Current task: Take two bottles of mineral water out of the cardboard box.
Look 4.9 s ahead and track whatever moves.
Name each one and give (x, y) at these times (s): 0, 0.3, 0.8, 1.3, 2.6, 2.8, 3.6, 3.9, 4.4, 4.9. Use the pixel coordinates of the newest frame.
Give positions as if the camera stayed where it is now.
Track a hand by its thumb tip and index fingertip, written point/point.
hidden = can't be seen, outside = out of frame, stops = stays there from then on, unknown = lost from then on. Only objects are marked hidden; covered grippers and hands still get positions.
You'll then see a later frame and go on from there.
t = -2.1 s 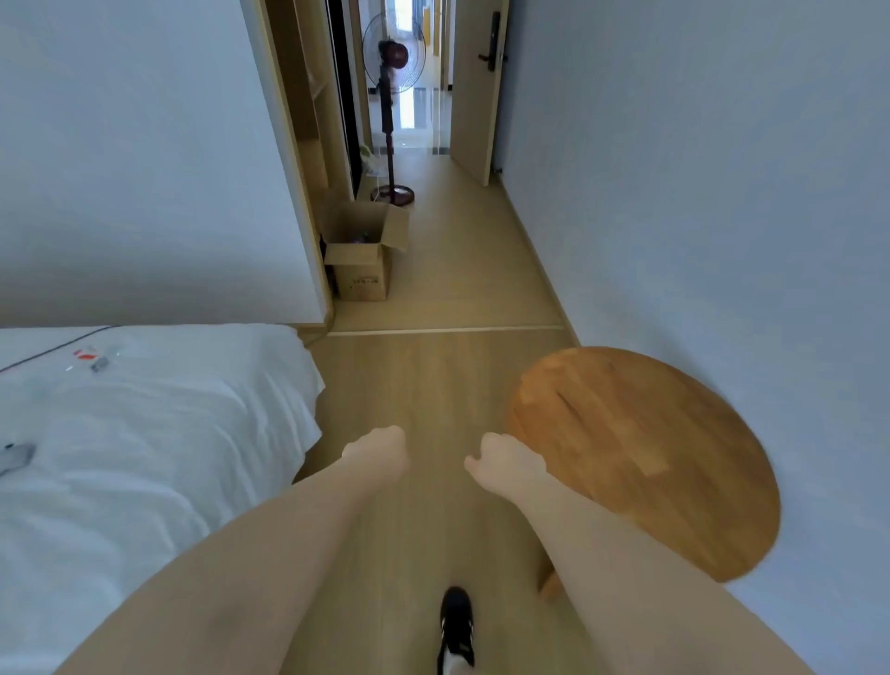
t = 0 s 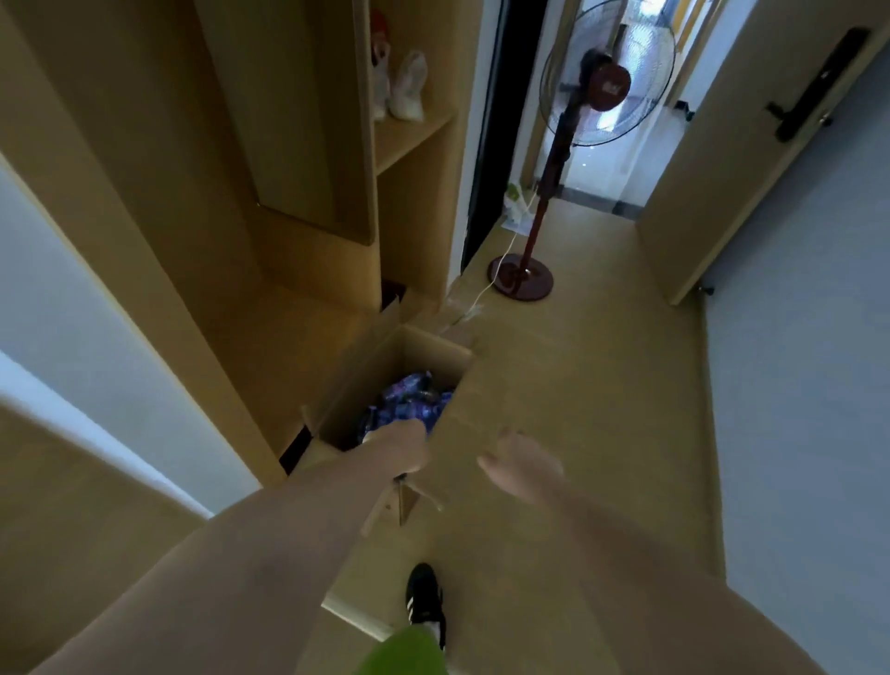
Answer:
clear water bottle with blue cap: hidden hidden hidden (424, 369) (425, 428) (423, 406) (399, 410) (387, 430) (378, 431) (387, 430)
left hand: (420, 445)/(413, 449) (404, 360)/(402, 368) (413, 338)/(412, 348) (410, 373)/(413, 379) (416, 437)/(409, 440) (435, 429)/(409, 427) (410, 397)/(402, 403) (396, 416)/(384, 432) (389, 420)/(375, 432) (398, 419)/(382, 434)
right hand: (483, 449)/(499, 447) (463, 363)/(477, 367) (448, 324)/(461, 317) (436, 365)/(442, 358) (429, 431)/(425, 430) (425, 411)/(424, 408) (390, 404)/(394, 412) (405, 412)/(403, 409) (403, 436)/(383, 423) (402, 428)/(398, 413)

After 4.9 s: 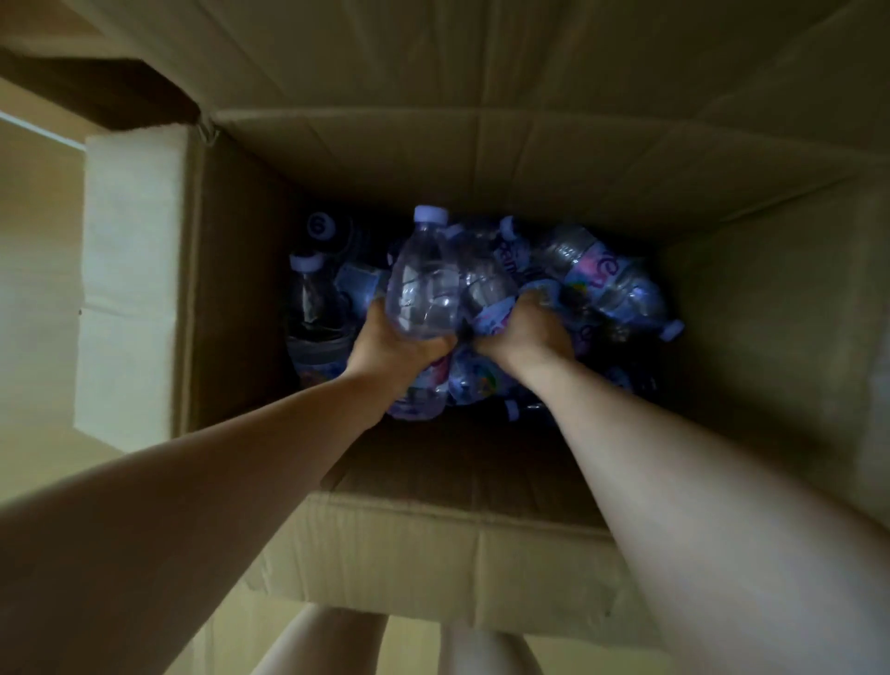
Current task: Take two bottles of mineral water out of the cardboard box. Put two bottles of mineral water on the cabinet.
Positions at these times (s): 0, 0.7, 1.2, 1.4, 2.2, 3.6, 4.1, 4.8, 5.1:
clear water bottle with blue cap: (423, 315) (141, 466) hidden hidden hidden hidden hidden hidden hidden
clear water bottle with blue cap: (488, 295) (161, 448) hidden hidden hidden hidden hidden hidden hidden
left hand: (457, 336)/(415, 302) (208, 492)/(97, 468) unknown
right hand: (465, 336)/(516, 301) (218, 481)/(371, 415) unknown

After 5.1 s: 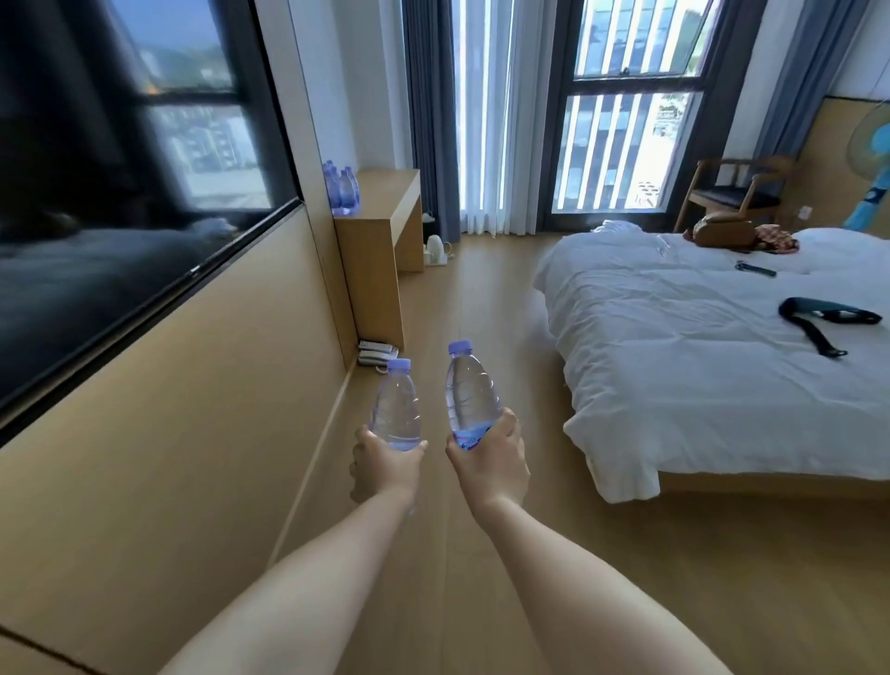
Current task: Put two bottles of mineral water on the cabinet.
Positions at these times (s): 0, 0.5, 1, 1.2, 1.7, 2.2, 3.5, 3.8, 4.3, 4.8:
clear water bottle with blue cap: (396, 429) (424, 311) (418, 232) (421, 221) (423, 193) (402, 179) (364, 179) (355, 180) (349, 177) (345, 188)
clear water bottle with blue cap: (473, 409) (477, 295) (461, 226) (464, 215) (453, 185) (426, 172) (371, 178) (361, 179) (352, 178) (350, 183)
left hand: (425, 439)/(374, 436) (444, 315)/(411, 320) (433, 235)/(411, 238) (434, 226)/(415, 227) (433, 195)/(415, 197) (410, 181)/(396, 184) (371, 179)/(366, 188) (361, 182)/(360, 188) (352, 181)/(350, 177) (351, 190)/(344, 196)
right hand: (453, 433)/(502, 410) (464, 310)/(497, 299) (449, 234)/(476, 232) (453, 224)/(478, 221) (445, 192)/(464, 190) (421, 178)/(433, 177) (375, 181)/(374, 180) (366, 182)/(363, 180) (360, 181)/(355, 181) (356, 185)/(352, 184)

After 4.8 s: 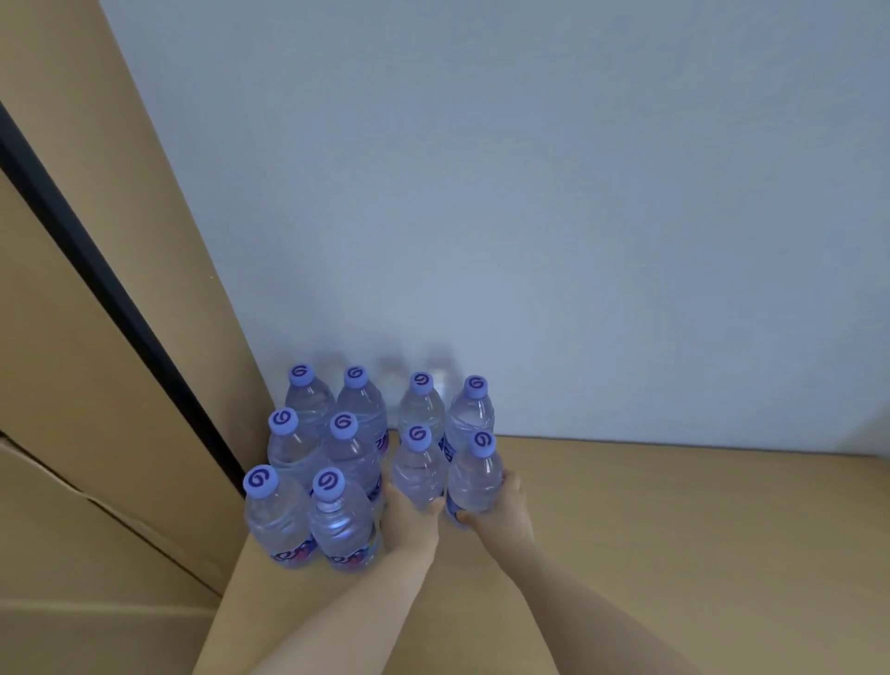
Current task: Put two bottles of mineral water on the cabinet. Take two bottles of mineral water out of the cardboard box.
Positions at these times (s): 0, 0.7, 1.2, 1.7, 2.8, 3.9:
left hand: (441, 498)/(410, 484) (437, 494)/(399, 484) (433, 497)/(397, 484) (419, 561)/(425, 552) outside unknown
right hand: (460, 513)/(476, 492) (464, 507)/(475, 493) (463, 510)/(481, 493) (472, 553)/(469, 547) outside unknown

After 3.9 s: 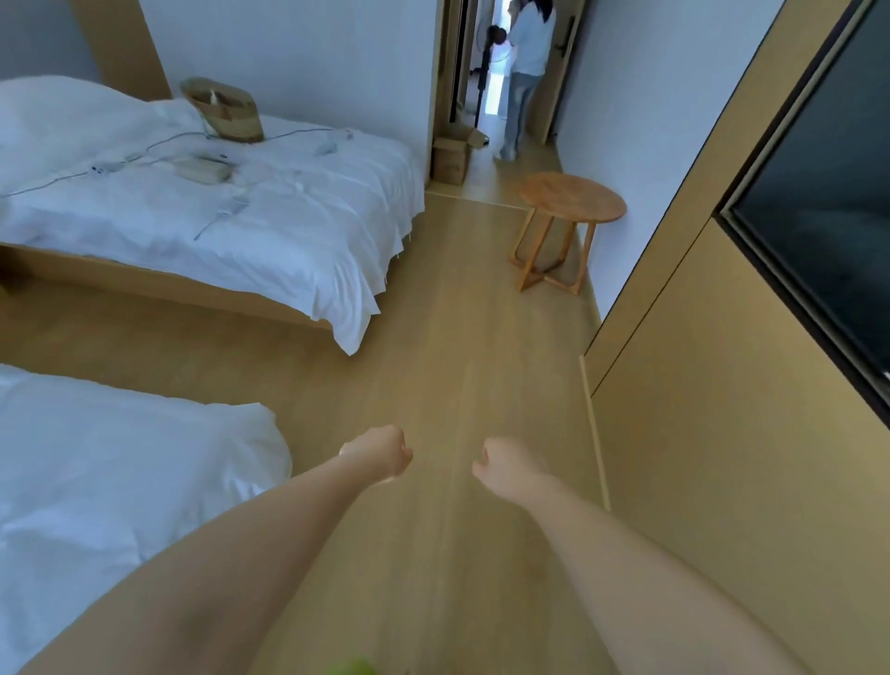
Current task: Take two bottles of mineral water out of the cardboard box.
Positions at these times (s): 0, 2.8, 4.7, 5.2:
left hand: (403, 444)/(395, 449) (473, 118)/(475, 114) (484, 78)/(483, 82) (467, 80)/(468, 76)
right hand: (474, 462)/(487, 465) (503, 115)/(507, 119) unknown

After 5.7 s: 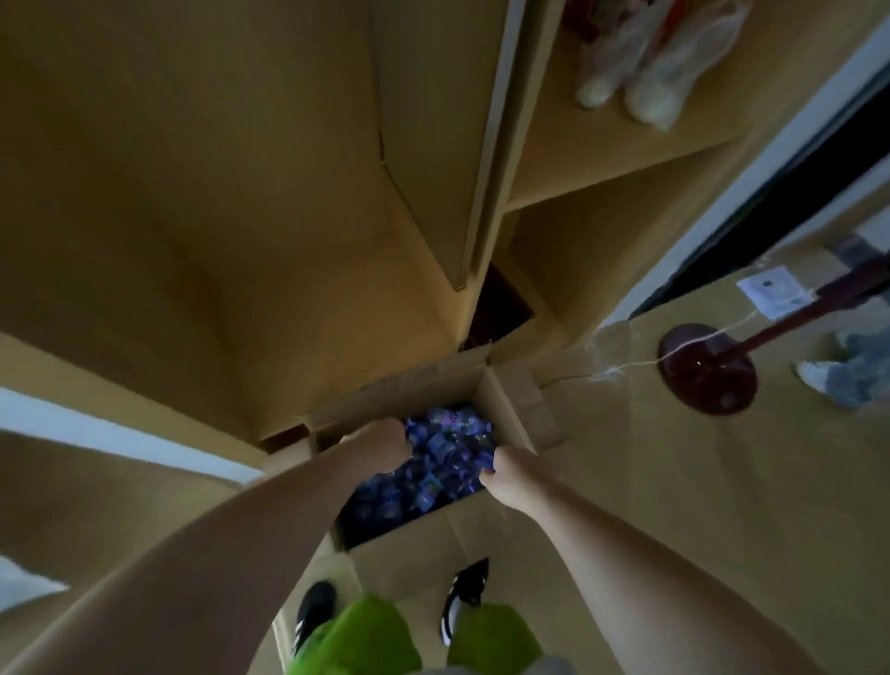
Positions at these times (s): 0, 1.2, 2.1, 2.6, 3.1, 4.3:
clear water bottle with blue cap: hidden (377, 462) (380, 472) (413, 463) (396, 472) (369, 484)
left hand: (406, 440)/(396, 461) (403, 464)/(401, 464) (379, 487)/(364, 465) (424, 463)/(404, 451) (398, 452)/(398, 475) (385, 476)/(362, 491)
right hand: (484, 467)/(503, 481) (428, 473)/(434, 477) (397, 465)/(395, 466) (390, 440)/(389, 422) (411, 492)/(408, 467) (389, 446)/(391, 452)

